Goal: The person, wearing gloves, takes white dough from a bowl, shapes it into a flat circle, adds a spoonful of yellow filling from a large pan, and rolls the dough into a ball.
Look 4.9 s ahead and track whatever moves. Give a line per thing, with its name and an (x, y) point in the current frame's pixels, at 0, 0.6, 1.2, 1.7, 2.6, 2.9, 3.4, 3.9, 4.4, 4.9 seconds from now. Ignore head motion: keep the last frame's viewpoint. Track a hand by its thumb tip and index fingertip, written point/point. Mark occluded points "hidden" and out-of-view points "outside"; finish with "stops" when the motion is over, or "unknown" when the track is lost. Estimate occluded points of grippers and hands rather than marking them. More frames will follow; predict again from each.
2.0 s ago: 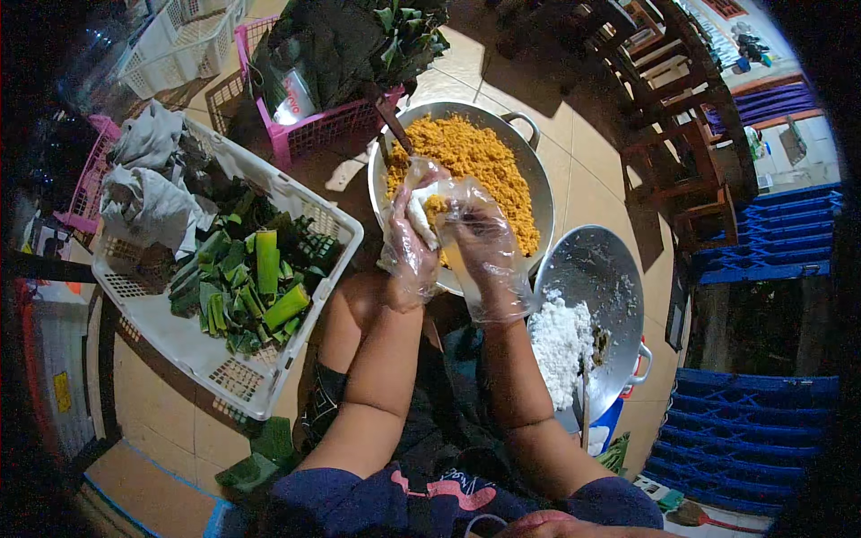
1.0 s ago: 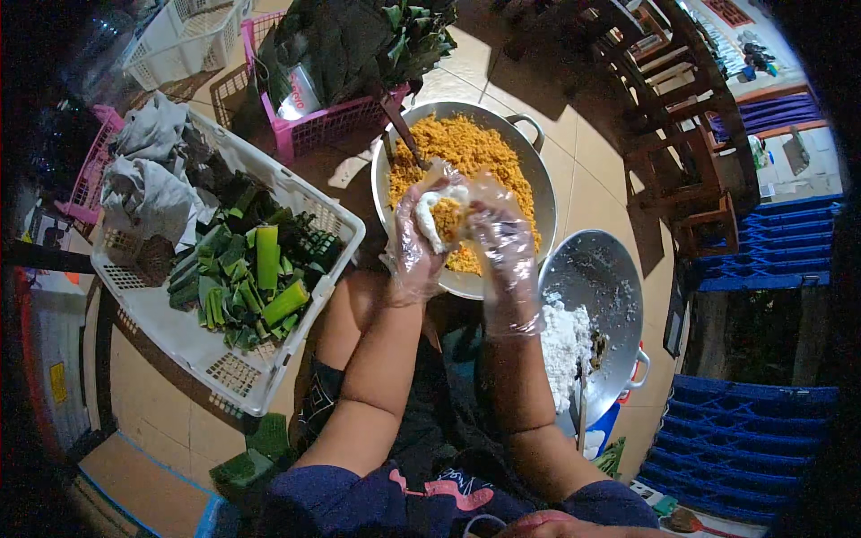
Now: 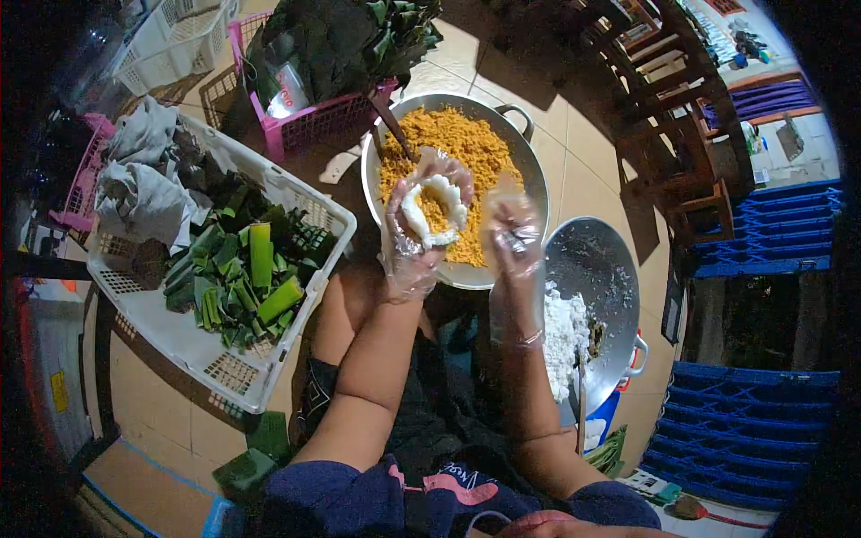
white dough ball: (433, 210) (496, 251) (571, 366) (582, 380) (565, 381) (576, 383) (556, 381) (563, 376) stops
left hand: (400, 180)/(440, 161) (472, 221)/(498, 232) (583, 338)/(585, 349) (591, 356)/(598, 361) (569, 348)/(574, 365) (590, 359)/(579, 356) (565, 358)/(558, 361) (582, 358)/(572, 362) (571, 343)/(570, 352) (584, 351)/(581, 361)
right hand: (485, 233)/(500, 204) (506, 278)/(513, 262) (588, 369)/(587, 358) (598, 395)/(601, 368) (554, 400)/(588, 378) (574, 399)/(600, 372) (564, 398)/(578, 378) (583, 385)/(606, 372) (550, 395)/(589, 373) (544, 384)/(575, 367)

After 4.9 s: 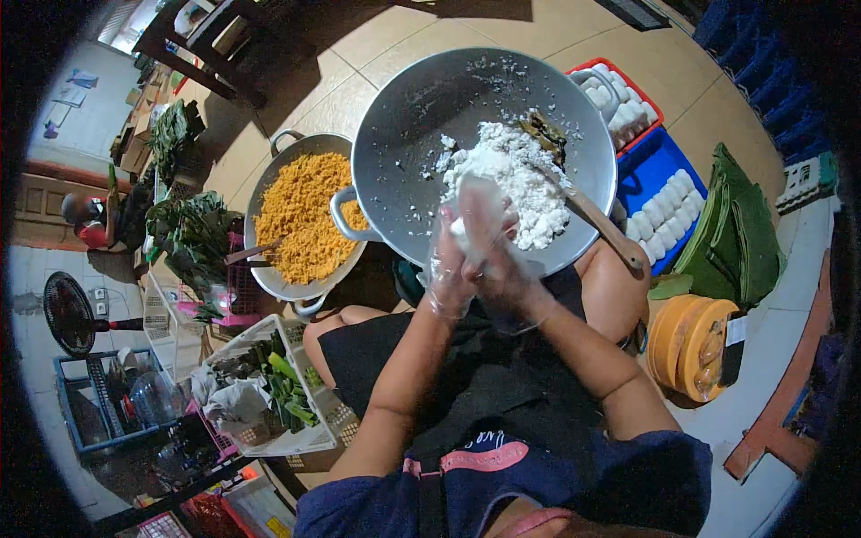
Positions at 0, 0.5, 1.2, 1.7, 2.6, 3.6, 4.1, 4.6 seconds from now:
white dough ball: (463, 234) (465, 243) (472, 256) (467, 253) (474, 247) (470, 256) (472, 259) (454, 259)
left hand: (442, 202)/(485, 195) (444, 220)/(475, 212) (454, 229)/(483, 219) (441, 223)/(484, 218) (453, 213)/(493, 206) (444, 220)/(494, 215) (445, 237)/(476, 237) (422, 228)/(460, 226)
right hand: (464, 261)/(469, 215) (468, 269)/(461, 222) (475, 277)/(470, 229) (476, 258)/(480, 215) (468, 269)/(487, 215) (482, 268)/(483, 221) (492, 272)/(495, 216) (493, 273)/(503, 258)

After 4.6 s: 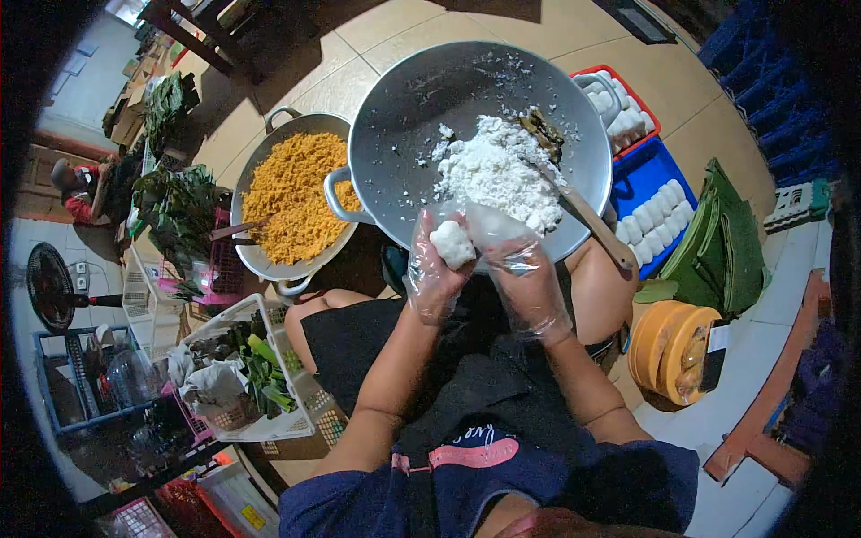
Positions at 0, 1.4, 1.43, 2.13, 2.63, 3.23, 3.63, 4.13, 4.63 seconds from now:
white dough ball: (452, 243) (473, 235) (464, 238) (445, 267) (464, 265) (478, 288) (458, 250) (467, 275) (458, 267)
left hand: (423, 211)/(462, 211) (437, 209)/(468, 214) (436, 209)/(468, 214) (444, 241)/(465, 215) (441, 229)/(491, 219) (467, 251)/(494, 251) (423, 235)/(461, 222) (469, 273)/(486, 241) (425, 232)/(473, 226)
right hand: (492, 261)/(502, 246) (608, 149)/(615, 128) (608, 153)/(617, 132) (457, 280)/(435, 245) (477, 293)/(471, 239) (475, 279)/(474, 259) (458, 281)/(463, 230) (480, 295)/(457, 257) (468, 288)/(466, 240)

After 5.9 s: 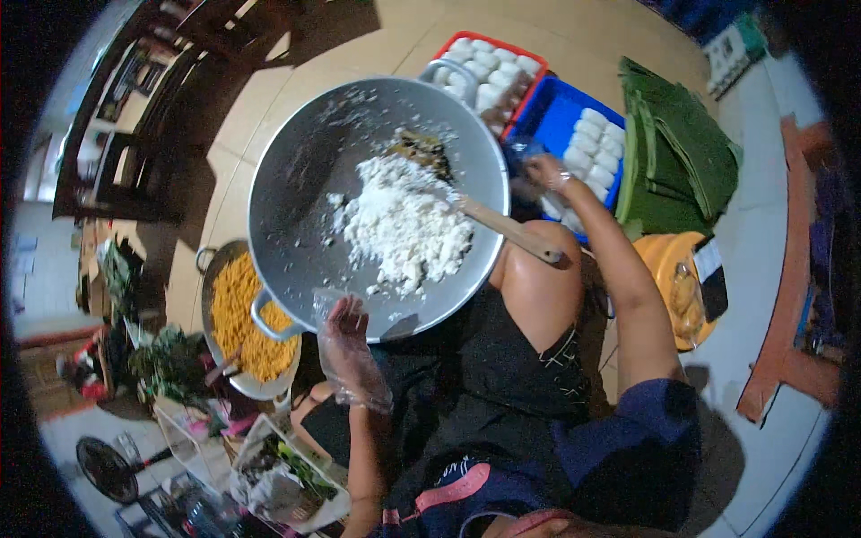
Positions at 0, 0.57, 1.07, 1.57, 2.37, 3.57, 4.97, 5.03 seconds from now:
white dough ball: hidden hidden hidden (417, 260) (376, 249) (355, 280) (364, 284) (363, 278)
left hand: (327, 320)/(341, 300) (257, 289)/(264, 284) (275, 294)/(274, 280) (280, 287)/(281, 278) (331, 268)/(353, 242) (328, 280)/(348, 261) (332, 286)/(363, 260) (333, 281)/(362, 256)
right hand: (527, 171)/(523, 167) (425, 205)/(423, 203) (394, 277)/(404, 263) (406, 237)/(397, 237) (356, 246)/(352, 238) (350, 299)/(332, 277) (330, 309)/(340, 283) (330, 289)/(332, 270)

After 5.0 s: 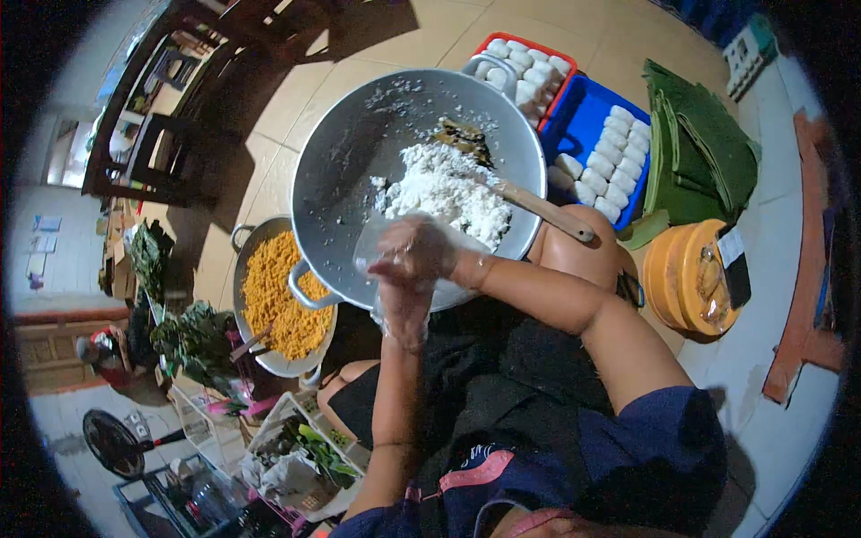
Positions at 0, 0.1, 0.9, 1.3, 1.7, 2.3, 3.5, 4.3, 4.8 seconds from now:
white dough ball: (408, 256) (407, 251) (324, 306) (265, 392) (307, 426) (284, 450) (290, 353) (285, 356) (279, 357)
left hand: (377, 256)/(407, 233) (377, 253)/(406, 231) (290, 306)/(301, 275) (256, 406)/(246, 379) (295, 416)/(302, 387) (289, 404)/(290, 380) (277, 357)/(274, 338) (269, 366)/(261, 344) (270, 364)/(263, 347)
right hand: (373, 277)/(384, 255) (375, 258)/(377, 242) (447, 198)/(447, 176) (303, 324)/(295, 313) (300, 324)/(297, 317) (292, 337)/(288, 331) (288, 352)/(279, 352) (282, 342)/(280, 336) (272, 348)/(266, 341)

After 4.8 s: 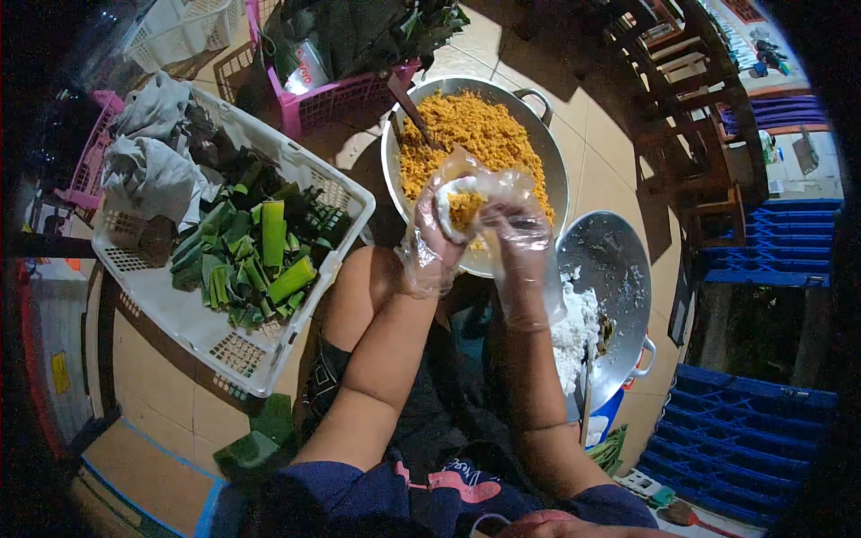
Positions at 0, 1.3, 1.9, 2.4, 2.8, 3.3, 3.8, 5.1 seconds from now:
white dough ball: (460, 208) (502, 249) (576, 365) (578, 379) (563, 385) (558, 381) (559, 392) (540, 398)
left hand: (430, 177)/(462, 170) (491, 247)/(507, 222) (582, 342)/(578, 342) (580, 356)/(589, 366) (578, 371)/(578, 369) (571, 352)/(580, 364) (574, 384)/(574, 375) (560, 393)/(562, 384)
right hand: (494, 213)/(498, 200) (507, 278)/(512, 269) (584, 372)/(586, 366) (581, 393)/(605, 377) (544, 397)/(578, 376) (547, 395)/(581, 376) (542, 420)/(576, 386) (519, 410)/(554, 388)

